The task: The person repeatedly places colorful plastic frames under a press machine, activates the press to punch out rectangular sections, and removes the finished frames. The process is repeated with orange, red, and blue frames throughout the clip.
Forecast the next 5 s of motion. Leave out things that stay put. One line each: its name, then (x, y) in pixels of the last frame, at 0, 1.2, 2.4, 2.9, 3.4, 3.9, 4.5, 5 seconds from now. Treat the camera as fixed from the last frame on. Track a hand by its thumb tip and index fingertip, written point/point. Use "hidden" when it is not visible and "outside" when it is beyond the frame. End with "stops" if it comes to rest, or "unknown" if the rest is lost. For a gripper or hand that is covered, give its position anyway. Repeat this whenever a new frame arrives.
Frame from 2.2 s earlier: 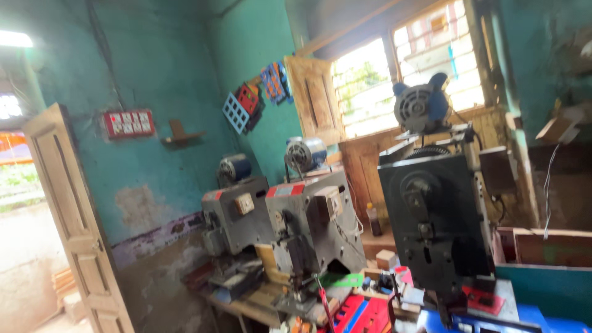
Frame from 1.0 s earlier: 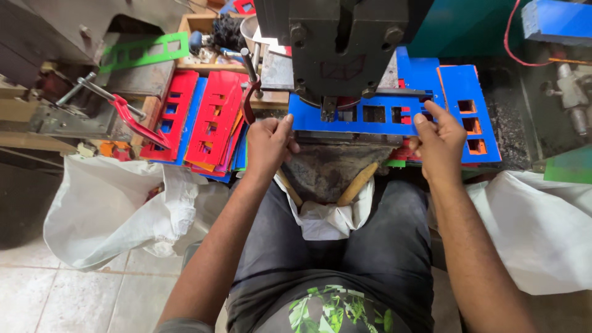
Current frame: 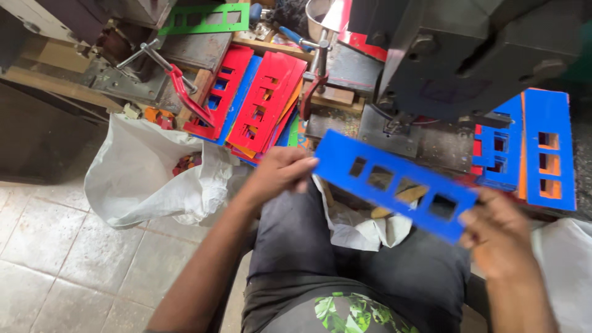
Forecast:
blue plastic frame with cut-outs: (395, 186) (227, 90) (236, 90) (234, 99) stops
blue plastic frame with cut-outs: (549, 148) (549, 148) (541, 150) (576, 167) (459, 173) (456, 153) (460, 150) (429, 142)
left hand: (311, 161)/(303, 176) (226, 143)/(218, 137) (252, 133)/(242, 135) (266, 132)/(257, 122) (442, 188)/(441, 158) (426, 178)/(426, 147) (405, 184)/(417, 158) (360, 174)/(370, 147)
right hand: (467, 212)/(468, 190) (221, 124)/(236, 124) (556, 200)/outside (583, 238)/outside (535, 244)/(544, 197) (540, 196)/(566, 175) (532, 194)/(551, 176) (486, 181)/(502, 166)

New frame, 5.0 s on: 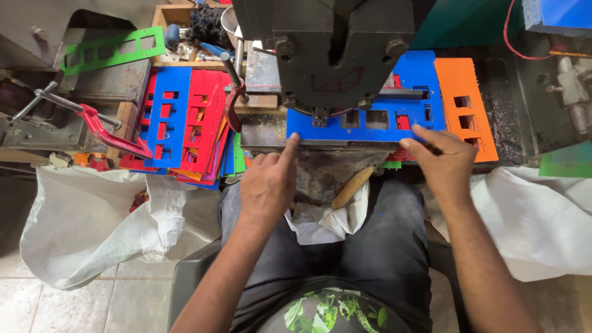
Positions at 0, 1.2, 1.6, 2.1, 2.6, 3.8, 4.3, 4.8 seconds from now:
blue plastic frame with cut-outs: (363, 120) (353, 131) stops
left hand: (292, 162)/(294, 135) (283, 170)/(285, 141) stops
right hand: (405, 143)/(414, 126) (393, 147)/(403, 133) (393, 148)/(402, 134) (393, 148)/(402, 134) (392, 148)/(402, 136) (392, 148)/(401, 135) (394, 147)/(404, 135) (399, 146)/(404, 133)

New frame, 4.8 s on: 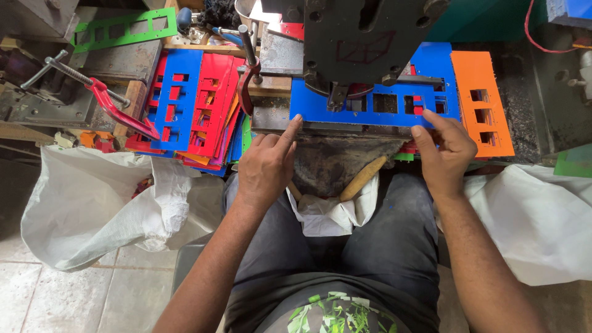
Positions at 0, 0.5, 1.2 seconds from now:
blue plastic frame with cut-outs: (371, 104) (371, 104) (377, 121)
left hand: (293, 145)/(299, 115) (292, 144)/(299, 115) (295, 164)/(277, 129)
right hand: (418, 127)/(424, 114) (430, 115)/(433, 102) (432, 148)/(446, 121)

